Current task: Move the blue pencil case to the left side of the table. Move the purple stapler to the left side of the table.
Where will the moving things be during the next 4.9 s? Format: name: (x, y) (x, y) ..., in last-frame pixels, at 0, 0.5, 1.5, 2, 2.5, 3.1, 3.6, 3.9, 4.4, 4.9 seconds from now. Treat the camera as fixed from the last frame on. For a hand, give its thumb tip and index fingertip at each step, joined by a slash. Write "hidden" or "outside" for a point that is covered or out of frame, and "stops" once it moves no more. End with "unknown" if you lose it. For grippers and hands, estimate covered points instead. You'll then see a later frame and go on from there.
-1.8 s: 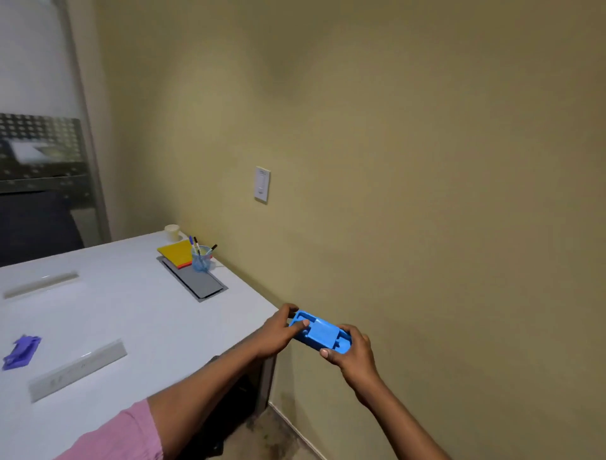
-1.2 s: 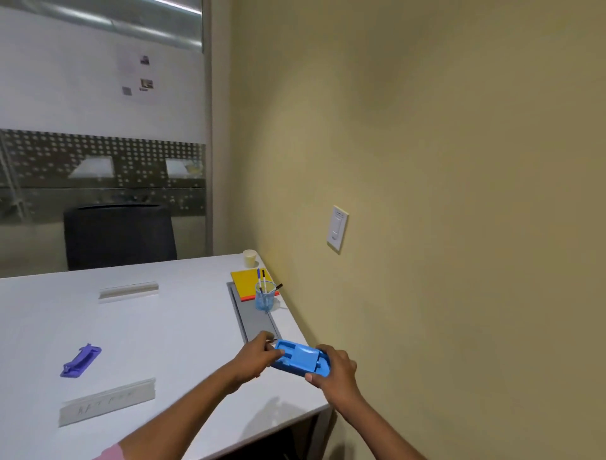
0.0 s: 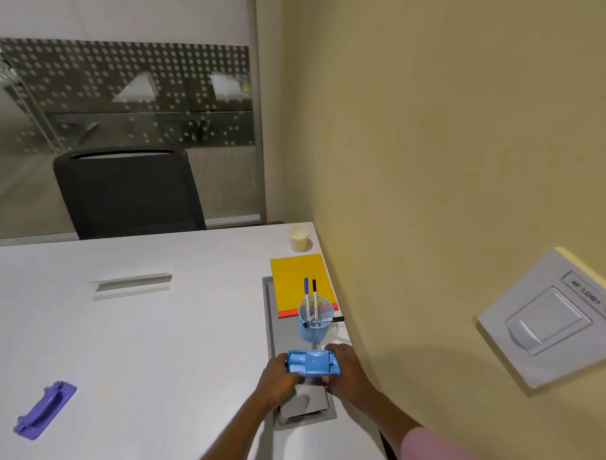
blue pencil case: (312, 363) (318, 356) stops
purple stapler: (45, 410) (45, 410) (45, 410) (45, 410) (46, 405) (49, 409) (87, 381) (156, 365) (268, 377) (327, 390)
left hand: (302, 376)/(307, 360) (309, 377)/(313, 355) (165, 399)/(160, 381) (60, 411)/(34, 409) (42, 417)/(25, 423) (60, 419)/(26, 432) (98, 404)/(85, 386) (158, 393)/(154, 374) (264, 403)/(258, 371) (305, 413)/(294, 377)
right hand: (328, 384)/(328, 355) (330, 366)/(331, 340) (205, 389)/(221, 354) (91, 392)/(100, 361) (47, 395)/(67, 395) (51, 398)/(58, 393) (99, 370)/(93, 384) (168, 356)/(174, 350) (273, 376)/(276, 368) (331, 389)/(337, 383)

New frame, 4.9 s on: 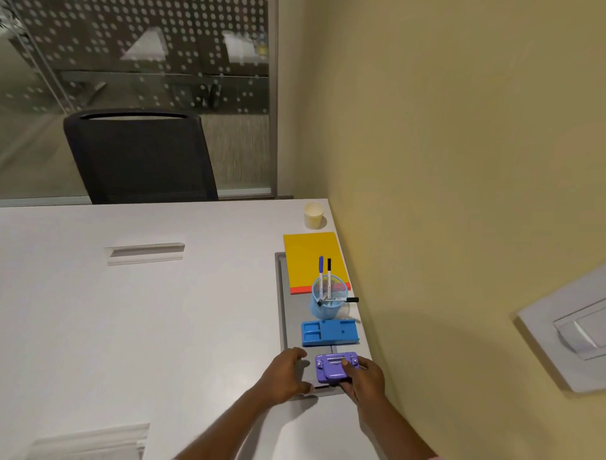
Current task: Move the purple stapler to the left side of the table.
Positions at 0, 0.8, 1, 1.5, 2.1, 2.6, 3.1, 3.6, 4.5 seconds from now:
left hand: (315, 389)/(305, 353) (320, 385)/(303, 339) (317, 379)/(303, 334) (233, 376)/(215, 328) unknown
right hand: (341, 367)/(347, 361) (346, 354)/(351, 364) (344, 354)/(352, 364) (255, 340)/(278, 314) outside unknown

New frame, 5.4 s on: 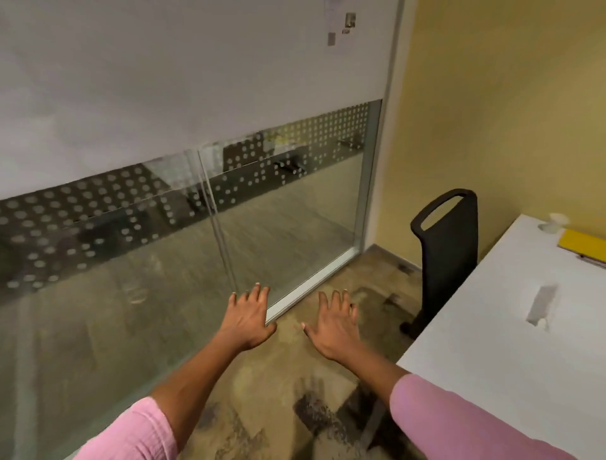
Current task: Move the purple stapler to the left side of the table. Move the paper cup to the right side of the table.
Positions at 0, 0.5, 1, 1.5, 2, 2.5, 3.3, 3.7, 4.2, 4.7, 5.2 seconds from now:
left hand: (278, 321)/(266, 285) (305, 235)/(302, 213) (350, 194)/(352, 178) (415, 167)/(424, 154) (491, 171)/(505, 161) (537, 192)/(555, 187) (546, 214)/(569, 213) (550, 217)/(570, 217) (542, 219)/(570, 217) (543, 221)/(566, 222) (551, 217)/(576, 216)
right hand: (302, 321)/(323, 292) (316, 229)/(333, 217) (357, 188)/(375, 182) (418, 154)/(439, 149) (498, 159)/(524, 158) (542, 187)/(568, 188) (551, 210)/(575, 215) (563, 217)/(569, 224) (564, 221)/(568, 225) (565, 221)/(564, 223) (572, 216)/(569, 220)

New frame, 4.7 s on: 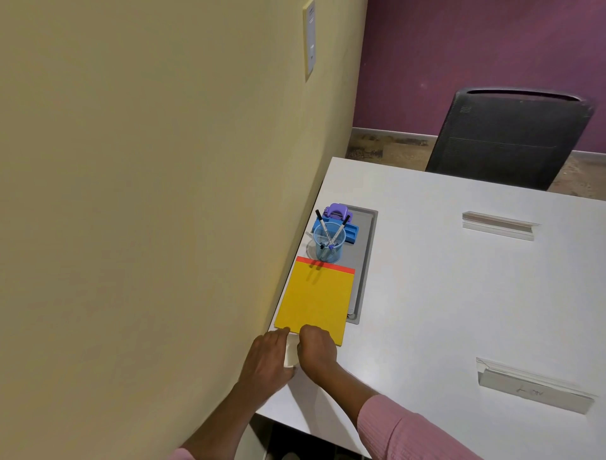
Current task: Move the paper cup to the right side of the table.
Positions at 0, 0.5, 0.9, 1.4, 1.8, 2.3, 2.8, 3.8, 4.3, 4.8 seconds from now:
white paper cup: (292, 349) (289, 343) (293, 334) (334, 332) (421, 346) (605, 406) outside (594, 396) (605, 395) outside
left hand: (297, 377)/(287, 336) (298, 365)/(279, 322) (305, 357)/(281, 318) (345, 367)/(323, 317) (433, 394)/(411, 324) outside/(595, 385) outside outside/(576, 380) (597, 458)/(565, 386) (516, 432)/(478, 374)
right hand: (304, 343)/(303, 342) (305, 335)/(305, 338) (304, 332)/(309, 341) (351, 347)/(357, 364) (457, 373)/(468, 390) outside outside outside outside (553, 407)/(562, 390)

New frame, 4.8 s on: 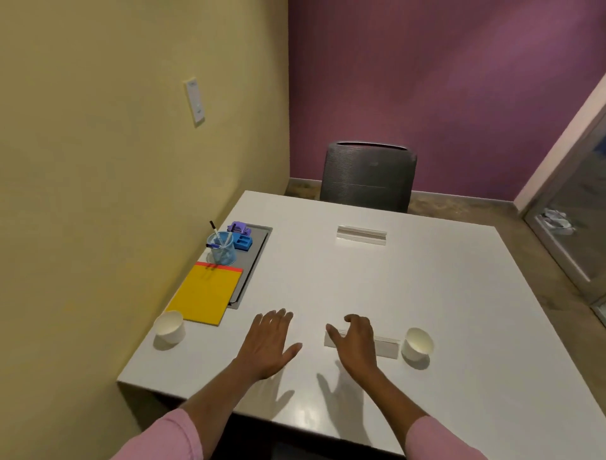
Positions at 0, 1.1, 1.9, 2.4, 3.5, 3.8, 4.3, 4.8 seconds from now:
white paper cup: (169, 327) (172, 325) (273, 295) (484, 403) outside outside outside outside
left hand: (299, 342)/(288, 313) (173, 328)/(165, 307) (271, 318)/(270, 280) (495, 448)/(489, 370) unknown
right hand: (330, 325)/(345, 319) (174, 320)/(187, 313) (287, 300)/(283, 302) (502, 411)/(505, 414) unknown

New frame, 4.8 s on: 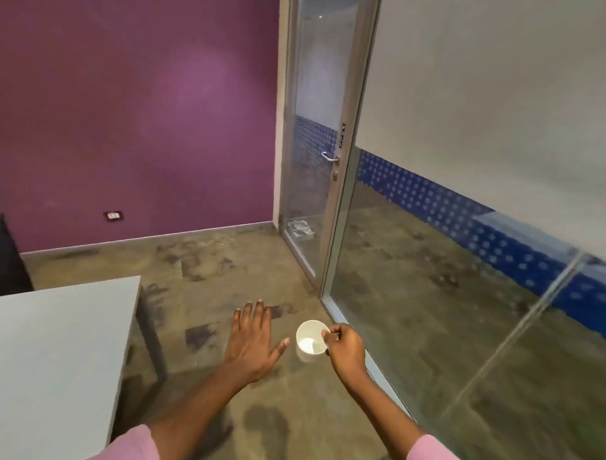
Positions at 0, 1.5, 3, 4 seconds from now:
white paper cup: (312, 340) (133, 181) outside outside
left hand: (287, 336)/(266, 309) (122, 179)/(98, 182) outside outside
right hand: (324, 334)/(325, 337) (136, 175)/(138, 177) outside outside

